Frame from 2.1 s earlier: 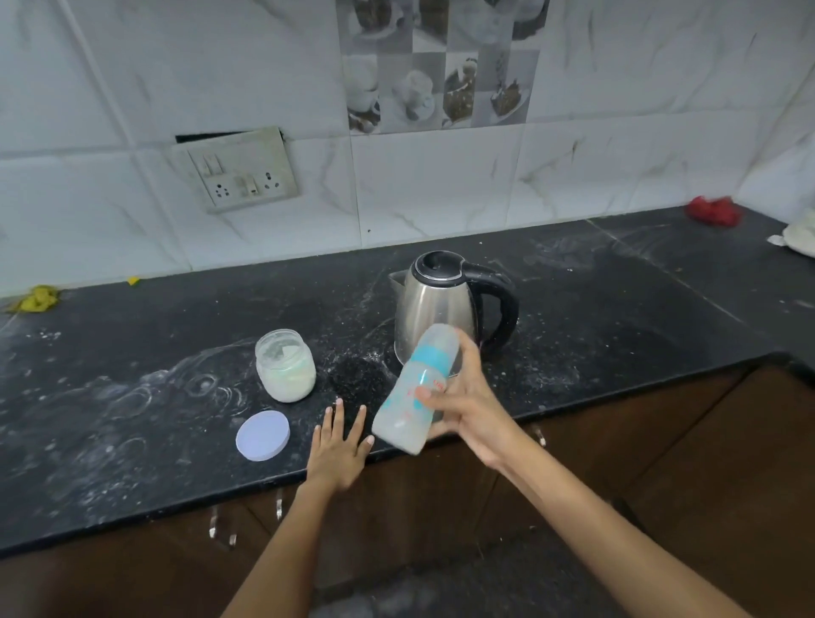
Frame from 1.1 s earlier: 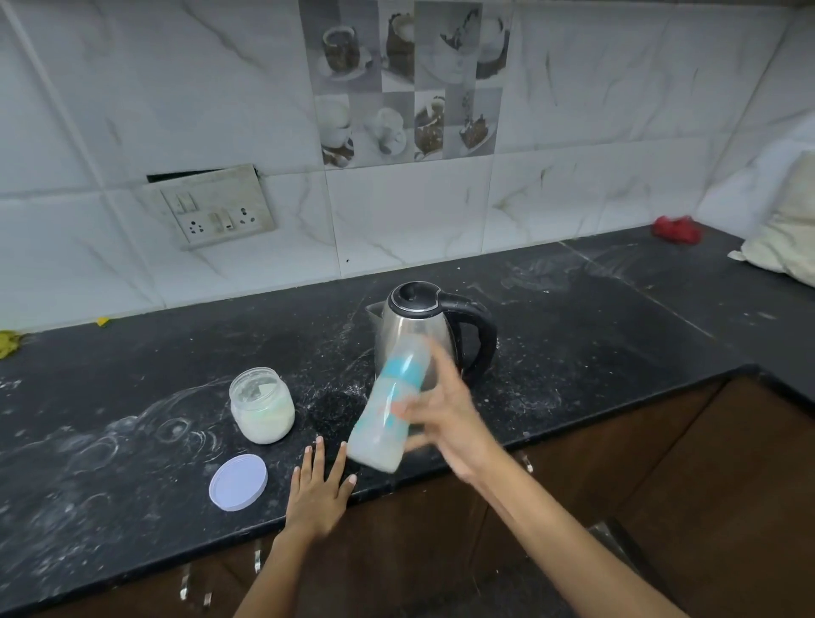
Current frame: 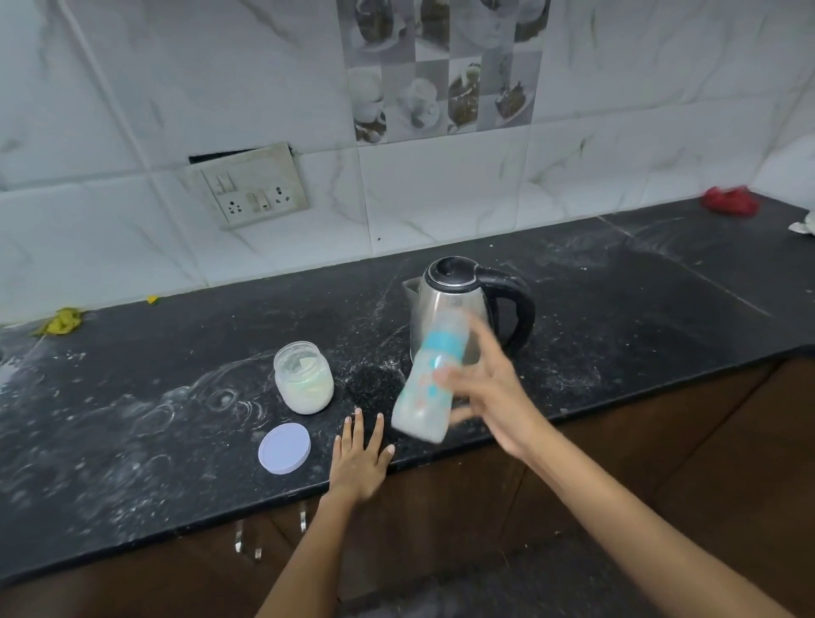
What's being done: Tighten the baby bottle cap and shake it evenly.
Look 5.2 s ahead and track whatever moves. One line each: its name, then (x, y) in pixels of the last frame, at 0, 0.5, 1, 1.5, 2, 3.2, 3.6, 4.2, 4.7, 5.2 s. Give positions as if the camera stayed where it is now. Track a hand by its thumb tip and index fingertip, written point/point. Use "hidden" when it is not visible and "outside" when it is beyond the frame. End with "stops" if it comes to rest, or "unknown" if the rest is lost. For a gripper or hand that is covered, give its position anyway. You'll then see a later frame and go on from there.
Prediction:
baby bottle with blue collar: (432, 377) (445, 376) (464, 332) (422, 397) (461, 335) (428, 408) (437, 408) (458, 406) (472, 391) (464, 367)
right hand: (432, 380)/(453, 313) (443, 382)/(463, 311) (460, 336)/(489, 292) (421, 407)/(430, 325) (455, 335)/(486, 293) (425, 414)/(437, 342) (434, 414)/(443, 339) (443, 389)/(437, 387) (460, 377)/(448, 369) (459, 368)/(492, 316)

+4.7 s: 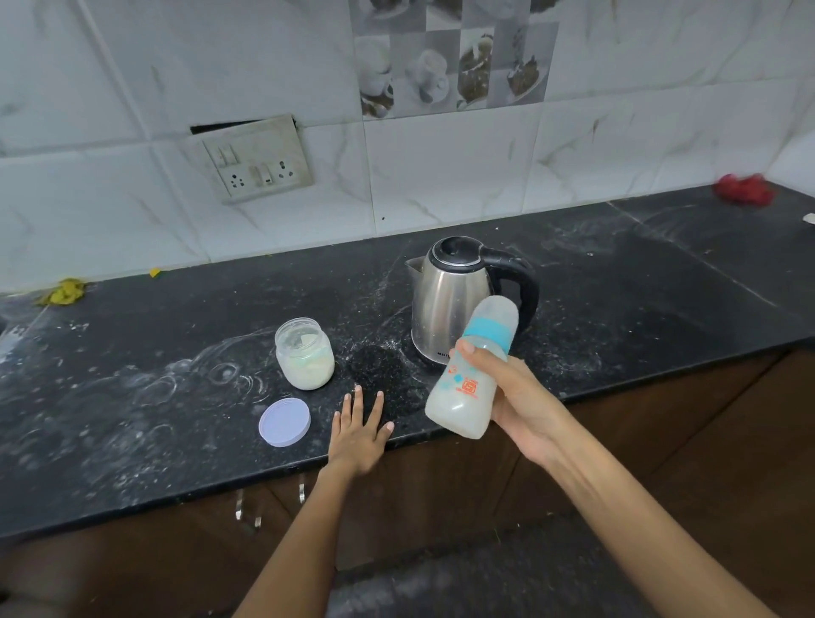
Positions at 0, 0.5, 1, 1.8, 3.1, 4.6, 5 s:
baby bottle with blue collar: (472, 370) (465, 346) (434, 375) (446, 349) (446, 368) (436, 421) (438, 408)
right hand: (461, 354)/(449, 347) (460, 346)/(496, 296) (434, 376)/(459, 313) (443, 341)/(469, 301) (443, 367)/(465, 307) (431, 426)/(450, 351) (435, 413)/(452, 340)

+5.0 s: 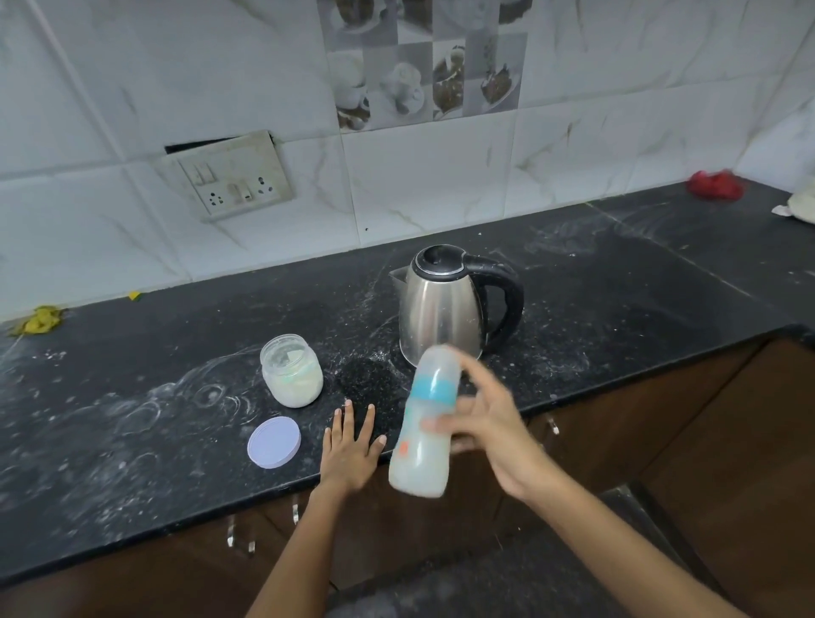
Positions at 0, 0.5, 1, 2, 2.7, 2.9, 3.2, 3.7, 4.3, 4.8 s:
baby bottle with blue collar: (427, 423) (442, 420) (461, 350) (433, 346) (444, 348) (413, 410) (422, 398) (431, 373) (406, 429) (435, 373)
right hand: (423, 428)/(438, 353) (424, 394)/(423, 389) (461, 303)/(418, 326) (444, 325)/(453, 276) (455, 337)/(464, 299) (420, 391)/(423, 333) (429, 375)/(434, 323) (438, 354)/(454, 305) (403, 412)/(416, 350) (431, 358)/(453, 309)

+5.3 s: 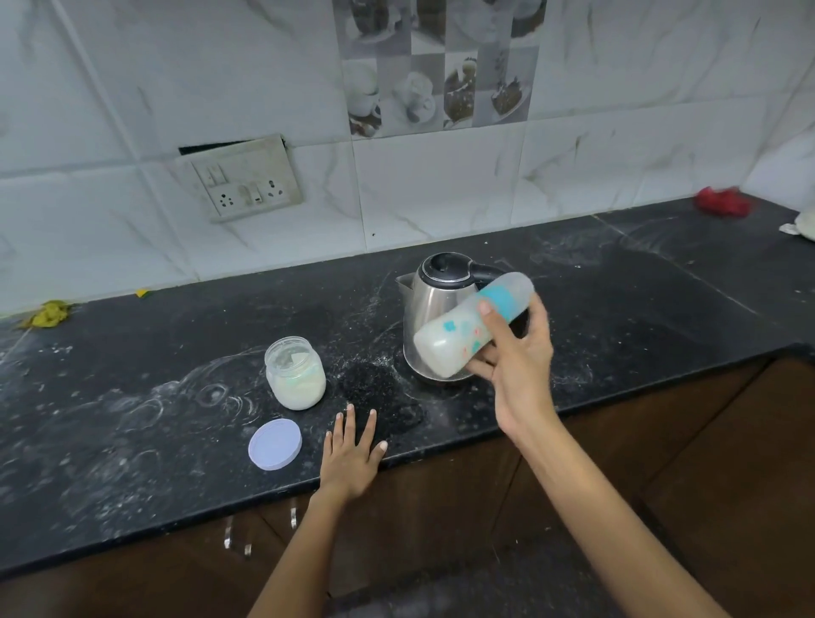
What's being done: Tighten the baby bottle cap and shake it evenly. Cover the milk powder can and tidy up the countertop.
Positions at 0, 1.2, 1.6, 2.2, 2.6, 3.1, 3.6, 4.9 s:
baby bottle with blue collar: (472, 324) (417, 390) stops
round lavender lid: (275, 443) (275, 443) (276, 445) (272, 413) (324, 390) (286, 348) (289, 364) (287, 358)
left hand: (391, 434)/(368, 406) (329, 443)/(320, 415) (295, 458)/(250, 420) (287, 425)/(261, 375) (291, 405)/(268, 354) (302, 373)/(282, 354) (305, 380)/(281, 356) (305, 381)/(277, 348)
right hand: (476, 315)/(507, 287) (370, 446)/(372, 422) (316, 426)/(313, 415) (313, 385)/(312, 384) (323, 350)/(304, 369) (262, 359)/(263, 328) (302, 379)/(264, 361) (260, 368)/(272, 343)

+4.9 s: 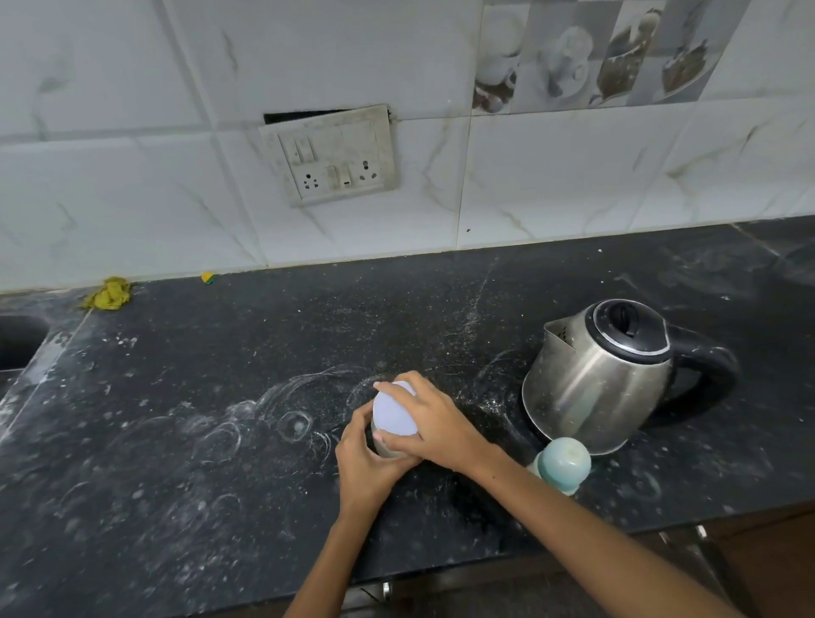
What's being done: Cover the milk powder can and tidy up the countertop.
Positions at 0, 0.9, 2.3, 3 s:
baby bottle with blue collar: (559, 469) (534, 461) (487, 408) (471, 406)
glass jar of milk powder: (391, 435) (404, 428) stops
right hand: (375, 433)/(377, 386) (519, 463)/(509, 424) (473, 423)/(490, 369) (468, 426)/(470, 381)

